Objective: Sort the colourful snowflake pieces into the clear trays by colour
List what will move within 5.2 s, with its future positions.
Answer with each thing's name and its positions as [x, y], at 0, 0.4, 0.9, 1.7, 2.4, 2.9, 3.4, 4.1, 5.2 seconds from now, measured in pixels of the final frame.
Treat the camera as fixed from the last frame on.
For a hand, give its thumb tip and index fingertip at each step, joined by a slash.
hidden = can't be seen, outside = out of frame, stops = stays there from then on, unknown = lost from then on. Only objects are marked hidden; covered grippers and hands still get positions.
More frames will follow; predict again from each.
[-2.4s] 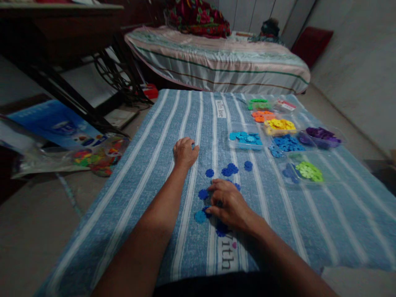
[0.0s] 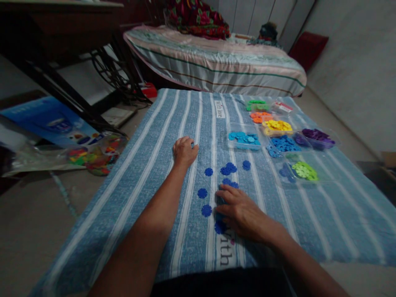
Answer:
dark blue snowflake piece: [234, 186] [234, 186] [234, 186] [234, 186] [234, 186] [234, 186] [234, 185] [280, 163] hidden
right hand: [226, 219]/[217, 216] [224, 220]/[219, 217] [225, 201]/[225, 204] [238, 197]/[234, 196] [239, 216]/[238, 217] [242, 165]/[239, 166] [231, 188]/[231, 184] [275, 166]/[275, 163] [242, 165]/[244, 168]

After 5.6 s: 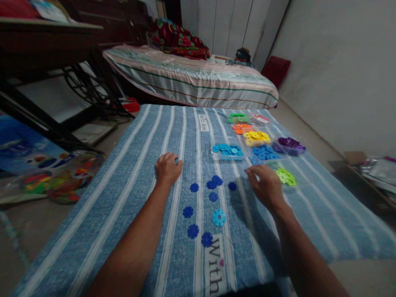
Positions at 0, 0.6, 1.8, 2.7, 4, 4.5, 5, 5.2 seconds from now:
dark blue snowflake piece: [218, 181] [218, 181] [218, 181] [218, 183] hidden [240, 175] hidden hidden
right hand: [249, 171]/[247, 176] [247, 178]/[245, 181] [276, 169]/[276, 174] [221, 184]/[220, 185] [213, 191]/[214, 190] [244, 176]/[241, 179] [267, 173]/[267, 178] [239, 179]/[238, 184]

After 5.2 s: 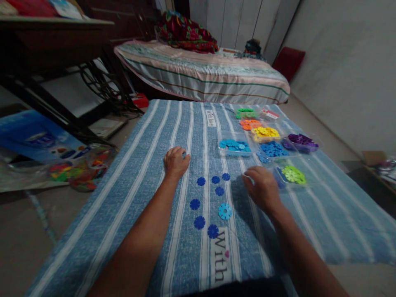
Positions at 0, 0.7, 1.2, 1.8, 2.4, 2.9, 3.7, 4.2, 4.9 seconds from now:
light blue snowflake piece: [225, 211] [225, 211] [225, 211] [225, 211] [225, 211] [225, 211] [225, 202] hidden hidden
dark blue snowflake piece: [226, 177] [235, 177] [284, 175] hidden hidden hidden hidden hidden hidden
dark blue snowflake piece: [220, 191] [220, 191] [220, 191] [220, 190] [253, 174] hidden hidden hidden hidden
right hand: [245, 174]/[244, 179] [239, 177]/[237, 181] [289, 170]/[289, 176] [222, 192]/[223, 192] [257, 175]/[255, 178] [282, 171]/[282, 174] [230, 198]/[230, 201] [227, 169]/[225, 170] [217, 181]/[218, 186]

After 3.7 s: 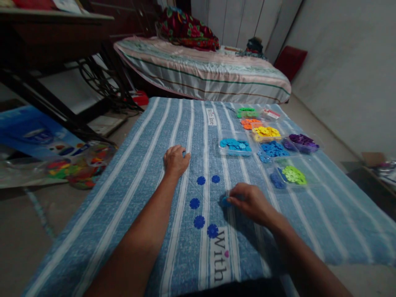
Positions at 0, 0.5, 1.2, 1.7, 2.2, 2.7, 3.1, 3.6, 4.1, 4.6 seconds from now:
dark blue snowflake piece: [201, 181] [201, 181] [201, 181] [201, 181] [201, 181] [203, 183] [274, 165] hidden hidden hidden
right hand: [230, 198]/[230, 201] [227, 168]/[226, 170] [217, 180]/[218, 185] [286, 161]/[284, 165] [220, 181]/[219, 186] [205, 185]/[205, 186] [277, 167]/[274, 170] [220, 192]/[220, 196] [197, 205]/[199, 206] [288, 165]/[287, 169]

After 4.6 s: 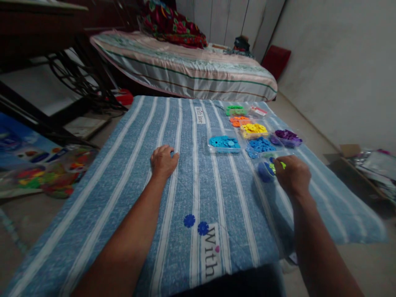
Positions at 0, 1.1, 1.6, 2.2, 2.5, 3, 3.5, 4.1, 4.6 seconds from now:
dark blue snowflake piece: [189, 221] [196, 218] [268, 166] hidden hidden hidden hidden hidden hidden
dark blue snowflake piece: [203, 229] [203, 229] [203, 229] [201, 228] [209, 219] [269, 167] hidden hidden hidden
right hand: [274, 160]/[273, 164] [198, 218]/[198, 221] [274, 162]/[272, 166] [200, 236]/[201, 226] [213, 218]/[213, 223] [275, 164]/[273, 169] [220, 189]/[220, 195] [208, 192]/[208, 197] [210, 190]/[210, 194]

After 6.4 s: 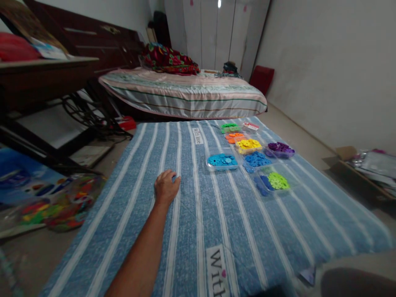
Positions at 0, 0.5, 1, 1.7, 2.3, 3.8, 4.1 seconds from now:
clear tray of light blue pieces: [222, 162] [222, 162] [222, 162] [222, 162] [221, 157] [221, 152] [221, 154]
left hand: [178, 177]/[177, 176] [176, 178]/[176, 177] [174, 178]/[173, 176] [205, 172]/[202, 160] [211, 165]/[208, 166] [212, 165]/[212, 155] [207, 169]/[205, 156]

